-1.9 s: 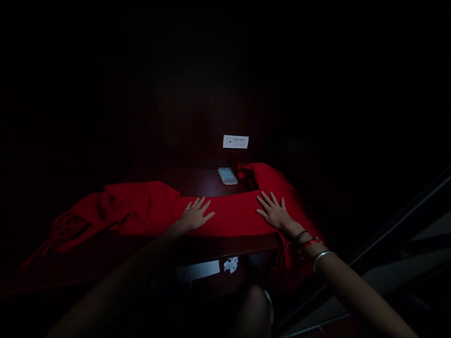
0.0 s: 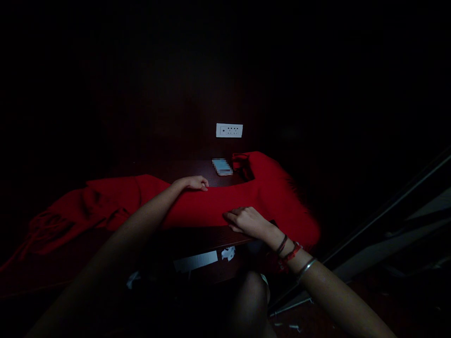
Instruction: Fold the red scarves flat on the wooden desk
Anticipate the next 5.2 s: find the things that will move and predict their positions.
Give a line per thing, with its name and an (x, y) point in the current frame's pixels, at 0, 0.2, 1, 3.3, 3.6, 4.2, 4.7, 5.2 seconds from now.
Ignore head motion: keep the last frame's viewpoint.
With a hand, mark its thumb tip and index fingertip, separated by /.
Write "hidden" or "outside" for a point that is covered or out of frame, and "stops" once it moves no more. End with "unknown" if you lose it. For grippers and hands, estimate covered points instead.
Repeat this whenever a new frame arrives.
red fringed scarf: (202, 207) (203, 207) (205, 195) (191, 208) (192, 210) (193, 211) (198, 210) (199, 201)
left hand: (208, 191)/(208, 190) (209, 189)/(211, 187) (221, 180)/(226, 177) (139, 188)/(148, 179) (168, 197)/(177, 195) (155, 232)/(166, 221) (204, 192)/(204, 190) (201, 177)/(201, 179)
right hand: (232, 222)/(228, 217) (232, 219)/(222, 215) (241, 209)/(231, 203) (249, 209)/(244, 208) (229, 209)/(227, 210) (239, 221)/(232, 217) unknown

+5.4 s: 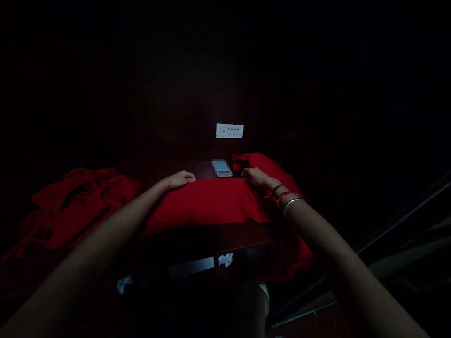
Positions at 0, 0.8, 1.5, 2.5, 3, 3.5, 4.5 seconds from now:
left hand: (195, 181)/(195, 183) (176, 205)/(199, 199) (223, 204)/(231, 200) (215, 211)/(219, 213) (223, 217)/(221, 218) (234, 206)/(240, 199) (211, 220)/(224, 215)
right hand: (245, 178)/(242, 176) (255, 208)/(250, 204) (255, 216)/(249, 201) (264, 216)/(259, 213) (256, 220)/(252, 216) (253, 227)/(246, 224) (251, 215)/(250, 215)

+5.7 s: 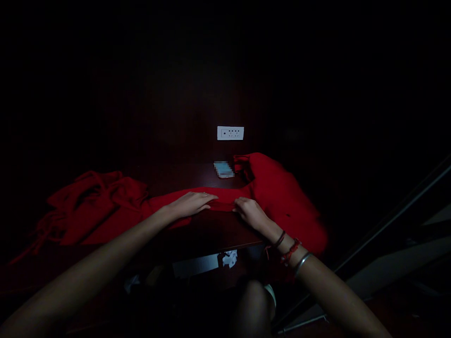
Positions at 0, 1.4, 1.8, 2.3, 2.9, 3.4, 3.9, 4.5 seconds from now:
red fringed scarf: (199, 195) (200, 200) (197, 211) (199, 212) (203, 211) (200, 209) (199, 205) (199, 204)
left hand: (210, 208)/(217, 200) (201, 217)/(206, 208) (205, 207)/(211, 197) (220, 202)/(227, 195) (230, 203)/(237, 196) (234, 207)/(241, 203) (185, 219)/(208, 218) (194, 210)/(200, 209)
right hand: (234, 209)/(234, 210) (221, 212)/(221, 213) (222, 224)/(220, 226) (222, 227)/(219, 229) (240, 227)/(231, 224) (237, 230)/(230, 225) (242, 224)/(235, 223) (218, 213)/(217, 215)

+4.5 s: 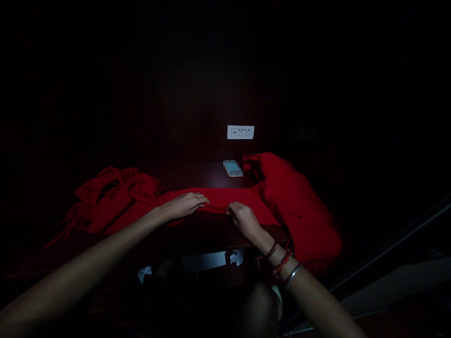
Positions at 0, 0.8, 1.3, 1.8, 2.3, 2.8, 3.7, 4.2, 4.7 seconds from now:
red fringed scarf: (210, 202) (203, 200) (203, 201) (201, 195) (199, 189) (199, 192) (196, 197) (194, 193) (198, 206)
left hand: (205, 207)/(210, 206) (156, 205)/(164, 195) (164, 215)/(164, 210) (155, 187)/(156, 188) (148, 172)/(152, 173) (149, 188)/(150, 187) (127, 189)/(125, 188) (108, 193)/(121, 188) unknown
right hand: (228, 212)/(227, 213) (240, 198)/(239, 200) (242, 198)/(240, 197) (243, 192)/(242, 194) (243, 185)/(241, 186) (250, 186)/(248, 187) (252, 188)/(250, 189) (245, 195)/(243, 195) (242, 216)/(238, 215)

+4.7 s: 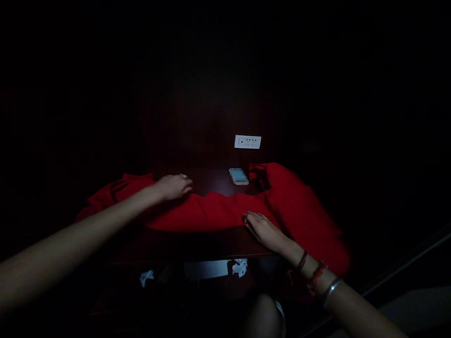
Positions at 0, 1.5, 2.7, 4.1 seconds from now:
red fringed scarf: (204, 212) (213, 218) (212, 219) (204, 215)
right hand: (247, 225)/(243, 224) (235, 228)/(234, 212) (233, 231)/(231, 215) (216, 228)/(211, 228)

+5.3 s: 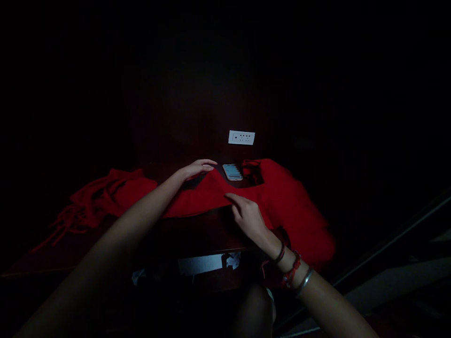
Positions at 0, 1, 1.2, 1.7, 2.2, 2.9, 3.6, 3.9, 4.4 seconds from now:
red fringed scarf: (203, 195) (226, 207) (221, 202) (220, 200) (218, 198) (217, 209) stops
left hand: (215, 170)/(218, 165) (292, 191)/(297, 182) (263, 220)/(268, 210) (233, 218)/(239, 218) (231, 204)/(241, 203) (270, 221)/(274, 213) (268, 214)/(277, 208) (262, 209)/(268, 208) (265, 212)/(271, 212)
right hand: (235, 205)/(226, 198) (324, 216)/(319, 213) (304, 215)/(300, 207) (293, 224)/(284, 218) (294, 218)/(290, 218) unknown

